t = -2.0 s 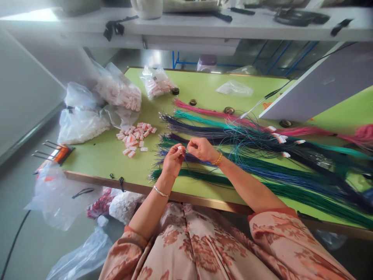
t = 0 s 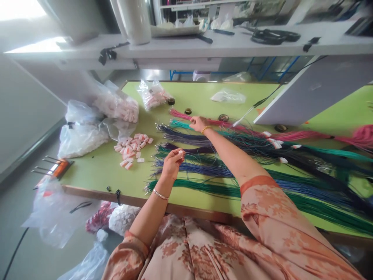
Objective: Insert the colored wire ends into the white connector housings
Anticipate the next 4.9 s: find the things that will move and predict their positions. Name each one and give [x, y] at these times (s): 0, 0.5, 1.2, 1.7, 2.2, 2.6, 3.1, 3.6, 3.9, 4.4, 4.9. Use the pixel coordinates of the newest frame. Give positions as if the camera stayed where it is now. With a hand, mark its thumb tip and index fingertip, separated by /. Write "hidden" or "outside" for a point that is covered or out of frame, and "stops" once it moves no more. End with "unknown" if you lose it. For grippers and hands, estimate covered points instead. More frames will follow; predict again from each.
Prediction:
teal wire: hidden [195, 118] [180, 121] [181, 144] [183, 150] [184, 153] [183, 152] [187, 150] stops
pink wire: hidden hidden hidden hidden hidden hidden hidden hidden hidden [186, 114] [178, 131]
right hand: [192, 126]/[191, 123] [196, 120]/[196, 121] [181, 125]/[182, 125] [182, 147]/[184, 147] [185, 152]/[187, 153] [184, 153]/[186, 155] [185, 154]/[186, 155] [188, 140]/[188, 142] [187, 119]/[185, 118] [187, 117]/[187, 117] [179, 133]/[179, 134]

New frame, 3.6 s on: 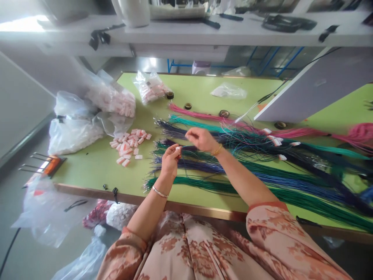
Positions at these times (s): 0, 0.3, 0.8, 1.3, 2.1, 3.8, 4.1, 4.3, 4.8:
white and orange connector housing: [178, 149] [179, 150] [179, 150] [179, 150] [180, 147] [256, 128] [286, 133] [284, 137] [279, 148]
teal wire: [186, 147] [190, 148] [189, 149] [189, 149] [184, 156] hidden hidden hidden hidden
pink wire: hidden hidden [185, 109] [178, 127] [184, 146] hidden hidden hidden hidden
left hand: [181, 149]/[178, 146] [182, 150]/[179, 148] [182, 150]/[179, 148] [181, 149]/[179, 147] [182, 147]/[179, 145] [177, 144]/[173, 139] [176, 144]/[174, 140] [175, 144]/[174, 140] [166, 143]/[174, 139]
right hand: [188, 137]/[187, 139] [187, 114]/[184, 114] [186, 112]/[186, 113] [179, 129]/[179, 130] [187, 146]/[187, 147] [253, 125]/[255, 123] [280, 130]/[278, 135] [272, 138]/[274, 139] [199, 172]/[197, 172]

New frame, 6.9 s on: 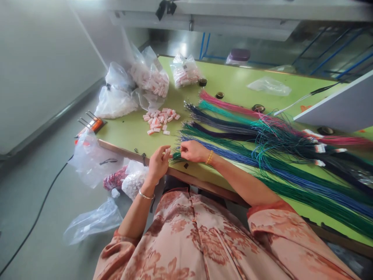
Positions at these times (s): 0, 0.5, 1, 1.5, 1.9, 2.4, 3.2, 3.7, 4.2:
white and orange connector housing: [168, 152] [160, 147] [177, 152] [181, 153] [182, 153] [184, 158] [182, 156] stops
dark green wire: [179, 152] [177, 147] [184, 153] [186, 154] [186, 154] [188, 159] [203, 165] stops
blue wire: hidden hidden hidden hidden hidden hidden hidden [198, 139] [190, 136]
left hand: [170, 151]/[171, 148] [162, 148]/[160, 144] [177, 151]/[177, 147] [180, 153]/[180, 148] [186, 154]/[183, 151] [190, 158]/[186, 155] [185, 156]/[183, 153] stops
right hand: [184, 153]/[183, 154] [180, 149]/[181, 150] [186, 155]/[188, 157] [188, 156]/[191, 161] [187, 158]/[189, 162] [188, 162]/[188, 165] [205, 142]/[204, 141] [199, 138]/[199, 139] [194, 134]/[194, 134]

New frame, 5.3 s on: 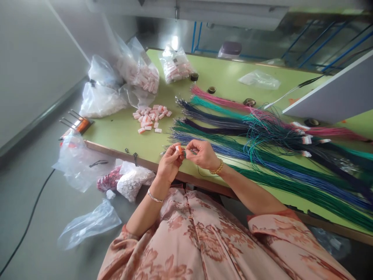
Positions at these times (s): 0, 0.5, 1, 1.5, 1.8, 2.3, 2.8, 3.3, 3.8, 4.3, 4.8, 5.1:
white and orange connector housing: [179, 149] [180, 149] [181, 151] [182, 146] [182, 148] [182, 148] [182, 147] [179, 144] [185, 145] [186, 145] [187, 144] [190, 146]
blue wire: [185, 149] [185, 150] [185, 151] [193, 152] [193, 152] [193, 152] [192, 152] hidden hidden hidden hidden hidden
green wire: hidden hidden hidden hidden hidden [198, 127] [188, 123] [183, 134] [190, 146] [191, 146] [191, 145] [194, 146]
left hand: [181, 151]/[179, 145] [183, 151]/[180, 147] [185, 151]/[182, 149] [185, 147]/[183, 144] [185, 147]/[183, 145] [185, 148]/[183, 146] [185, 147]/[182, 146] [181, 145]/[179, 141] [187, 147]/[184, 141] [189, 147]/[186, 142] [190, 144]/[187, 142] [193, 144]/[190, 143]
right hand: [186, 152]/[187, 154] [187, 153]/[189, 155] [186, 156]/[188, 158] [206, 136]/[203, 138] [202, 136]/[202, 137] [199, 131]/[198, 131] [192, 122]/[192, 122] [185, 136]/[186, 138] [192, 148]/[194, 151] [193, 150]/[195, 153] [192, 148]/[193, 151] [195, 150]/[197, 153]

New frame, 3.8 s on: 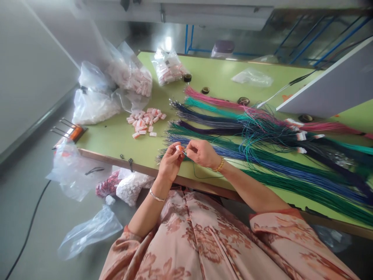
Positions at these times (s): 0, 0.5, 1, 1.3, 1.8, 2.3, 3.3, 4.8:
white and orange connector housing: [180, 149] [180, 149] [181, 148] [185, 149] [188, 149] [186, 148] [185, 144] [182, 142]
green wire: [185, 149] [185, 150] [186, 148] [189, 150] [192, 151] [191, 149] [193, 154] [191, 155]
dark navy wire: hidden hidden hidden hidden hidden hidden [200, 128] [187, 138]
left hand: [181, 151]/[178, 145] [183, 151]/[180, 146] [184, 148]/[181, 145] [187, 148]/[185, 146] [189, 152]/[187, 146] [189, 150]/[186, 145] [189, 144]/[185, 141] [185, 145]/[182, 141]
right hand: [187, 152]/[189, 155] [188, 153]/[190, 156] [186, 151]/[188, 155] [190, 154]/[192, 156] [194, 153]/[198, 155] [190, 153]/[194, 155] [201, 130]/[200, 131] [189, 141]/[190, 141]

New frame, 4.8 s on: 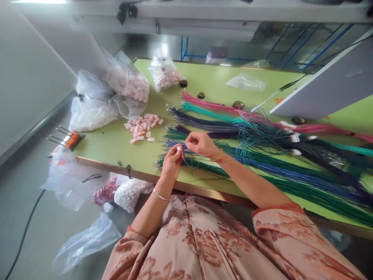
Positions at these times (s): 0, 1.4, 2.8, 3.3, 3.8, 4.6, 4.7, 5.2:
white and orange connector housing: [180, 148] [188, 151] [183, 146] [189, 137] [189, 137] [190, 137] [190, 137] [190, 132]
dark navy wire: [185, 143] [191, 152] [190, 153] hidden hidden hidden hidden hidden
dark grey wire: hidden hidden [189, 122] [194, 137] [194, 137] [193, 138] [194, 137] [196, 133]
left hand: [183, 150]/[180, 146] [192, 151]/[188, 149] [186, 146]/[183, 143] [192, 138]/[189, 133] [193, 139]/[189, 134] [195, 137]/[191, 135] [195, 137]/[191, 135] [195, 133]/[191, 130]
right hand: [186, 146]/[188, 147] [191, 154]/[193, 157] [190, 122]/[189, 123] [196, 139]/[197, 140] [196, 140]/[197, 141] [195, 140]/[195, 142] [195, 140]/[195, 141] [200, 125]/[200, 129]

